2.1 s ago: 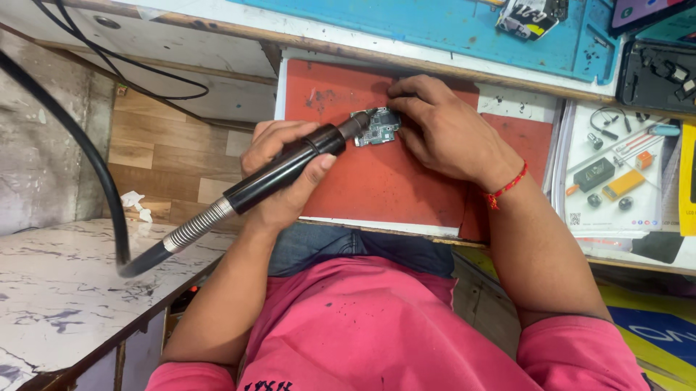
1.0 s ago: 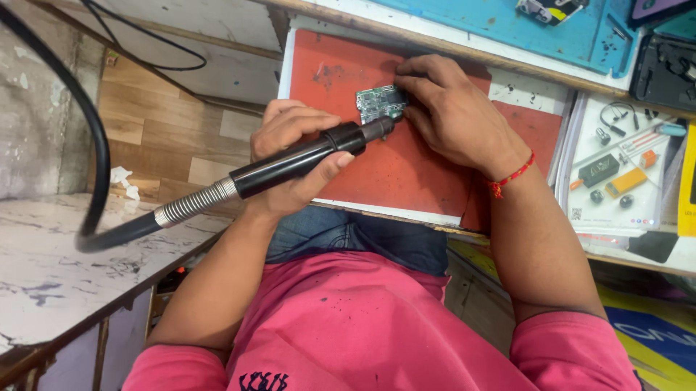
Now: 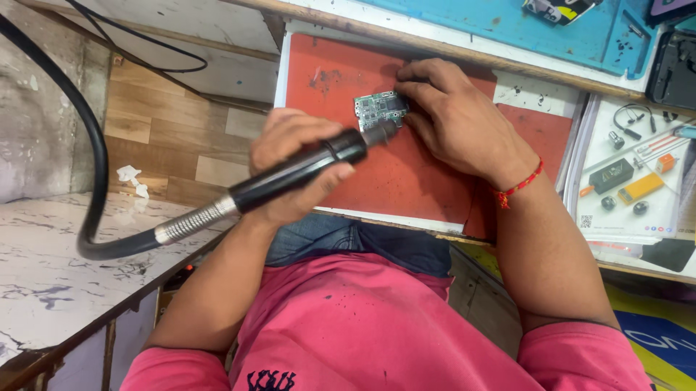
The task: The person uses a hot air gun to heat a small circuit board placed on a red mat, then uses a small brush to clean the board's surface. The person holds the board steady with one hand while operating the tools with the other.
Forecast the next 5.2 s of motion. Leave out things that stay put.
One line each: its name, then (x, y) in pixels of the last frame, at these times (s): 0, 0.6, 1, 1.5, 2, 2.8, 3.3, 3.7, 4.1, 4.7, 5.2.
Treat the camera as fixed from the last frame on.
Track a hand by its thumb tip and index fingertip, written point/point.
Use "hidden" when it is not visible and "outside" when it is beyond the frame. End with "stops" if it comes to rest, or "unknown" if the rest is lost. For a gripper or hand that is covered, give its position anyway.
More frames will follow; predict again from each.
black hot air gun handpiece: (298, 171) (283, 155) (283, 161) (272, 151) (272, 150) (294, 168) (301, 167) (279, 150) (295, 162) (286, 149) (294, 147)
left hand: (346, 158)/(325, 119) (344, 155)/(321, 116) (340, 156)/(323, 124) (330, 146)/(314, 118) (331, 144)/(312, 116) (342, 150)/(319, 115) (346, 153)/(324, 115) (341, 148)/(318, 113) (346, 152)/(325, 114) (348, 152)/(327, 113) (353, 151)/(333, 114)
right hand: (407, 117)/(399, 85) (415, 112)/(405, 83) (418, 113)/(408, 86) (412, 128)/(405, 84) (418, 127)/(399, 82) (409, 124)/(400, 71) (412, 128)/(398, 81) (421, 120)/(405, 85) stops

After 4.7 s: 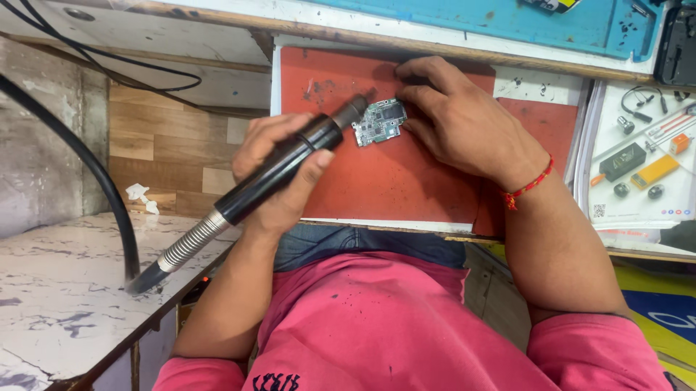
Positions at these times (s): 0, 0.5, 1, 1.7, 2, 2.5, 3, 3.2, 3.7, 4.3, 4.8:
black hot air gun handpiece: (278, 169) (287, 167) (292, 180) (273, 183) (282, 193) (281, 195) (288, 193) (287, 189) (296, 195) (282, 179) (279, 173)
left hand: (341, 167)/(317, 129) (347, 167)/(323, 130) (346, 175)/(324, 137) (326, 169)/(306, 142) (329, 173)/(310, 143) (330, 169)/(307, 135) (335, 174)/(309, 138) (335, 168)/(309, 135) (341, 174)/(315, 141) (341, 170)/(315, 136) (340, 167)/(311, 128)
right hand: (406, 125)/(397, 92) (410, 125)/(396, 89) (411, 120)/(403, 89) (406, 140)/(401, 97) (407, 141)/(394, 94) (403, 137)/(393, 96) (414, 134)/(399, 89) (412, 132)/(398, 89) (410, 132)/(395, 89) (409, 127)/(395, 87) (408, 124)/(398, 90)

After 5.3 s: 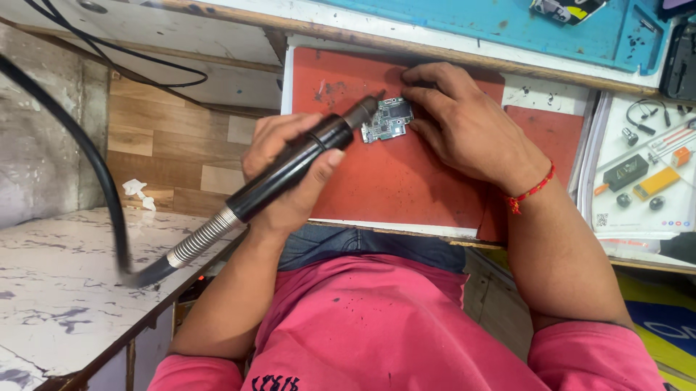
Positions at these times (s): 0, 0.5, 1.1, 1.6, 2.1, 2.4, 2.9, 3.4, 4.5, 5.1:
black hot air gun handpiece: (289, 167) (292, 168) (298, 176) (287, 171) (264, 172) (282, 188) (291, 182) (284, 178) (300, 187) (289, 174)
left hand: (351, 168)/(328, 131) (353, 164)/(329, 125) (356, 168)/(333, 131) (347, 168)/(324, 131) (324, 161)/(303, 131) (328, 168)/(308, 136) (340, 169)/(317, 137) (340, 169)/(316, 135) (350, 176)/(325, 135) (349, 169)/(326, 129)

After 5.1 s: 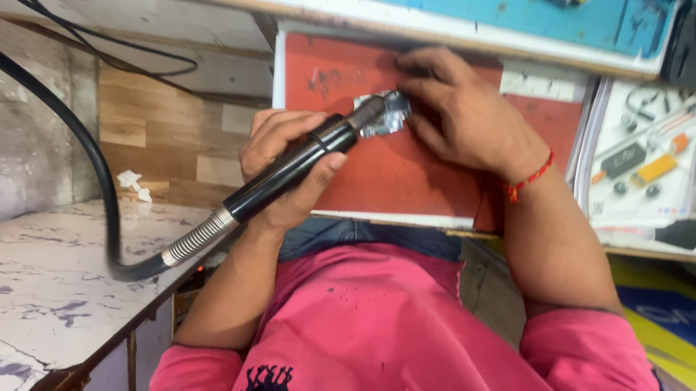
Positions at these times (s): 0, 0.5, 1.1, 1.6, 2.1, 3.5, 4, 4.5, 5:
black hot air gun handpiece: (289, 168) (284, 171) (298, 174) (282, 173) (282, 178) outside outside outside outside
left hand: (350, 162)/(326, 122) (346, 161)/(322, 125) (351, 160)/(327, 128) (347, 162)/(319, 128) (343, 167)/(316, 134) outside outside unknown
right hand: (414, 119)/(401, 83) (412, 114)/(400, 80) (409, 111)/(399, 77) (412, 116)/(401, 80) (416, 115)/(407, 83) (407, 126)/(459, 52) (392, 136)/(383, 84) (385, 136)/(377, 79) (404, 137)/(397, 84)

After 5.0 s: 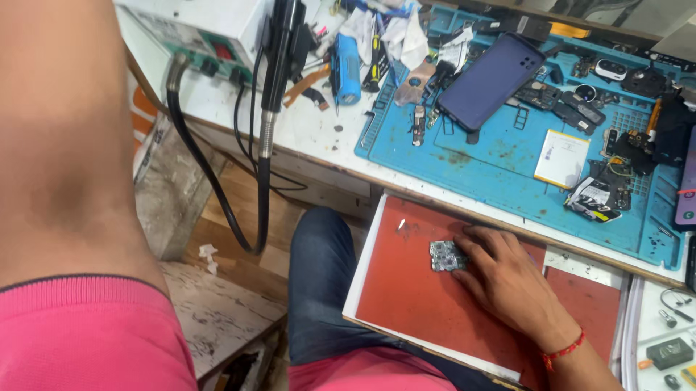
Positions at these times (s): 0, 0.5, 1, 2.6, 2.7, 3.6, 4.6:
small purple brush: hidden hidden (546, 291) (531, 325) (524, 322) (488, 292) (493, 289)
left hand: (294, 52)/(281, 55) (251, 39)/(241, 44) (226, 56)/(218, 62) unknown
right hand: (458, 273)/(458, 237) (453, 271)/(456, 235) (454, 271)/(456, 237) (534, 329)/(532, 313) (532, 323)/(531, 303) (489, 317)/(476, 274) (490, 325)/(476, 283)

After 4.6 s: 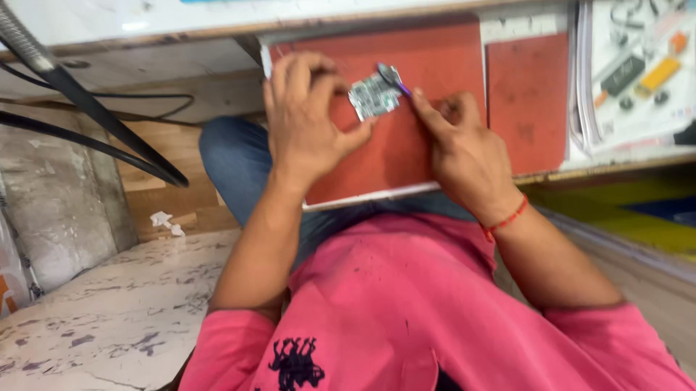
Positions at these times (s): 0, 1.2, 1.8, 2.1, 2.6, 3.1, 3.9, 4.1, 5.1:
small purple brush: (420, 104) (396, 139) (401, 141) (403, 134) (406, 104) (402, 110) (396, 113) (401, 116) (391, 89)
left hand: (367, 129)/(343, 102) (365, 127)/(343, 103) (370, 131)/(344, 103) (368, 130)/(342, 102) (361, 126)/(334, 104) (364, 123)/(327, 88) (361, 124)/(324, 96) (364, 125)/(326, 99) (361, 120)/(332, 90)
right hand: (433, 147)/(400, 109) (432, 150)/(399, 114) (421, 148)/(388, 109) (429, 148)/(393, 111) (421, 138)/(387, 100) (428, 125)/(388, 97) (421, 109)/(372, 83) (425, 121)/(376, 91) (399, 125)/(368, 82)

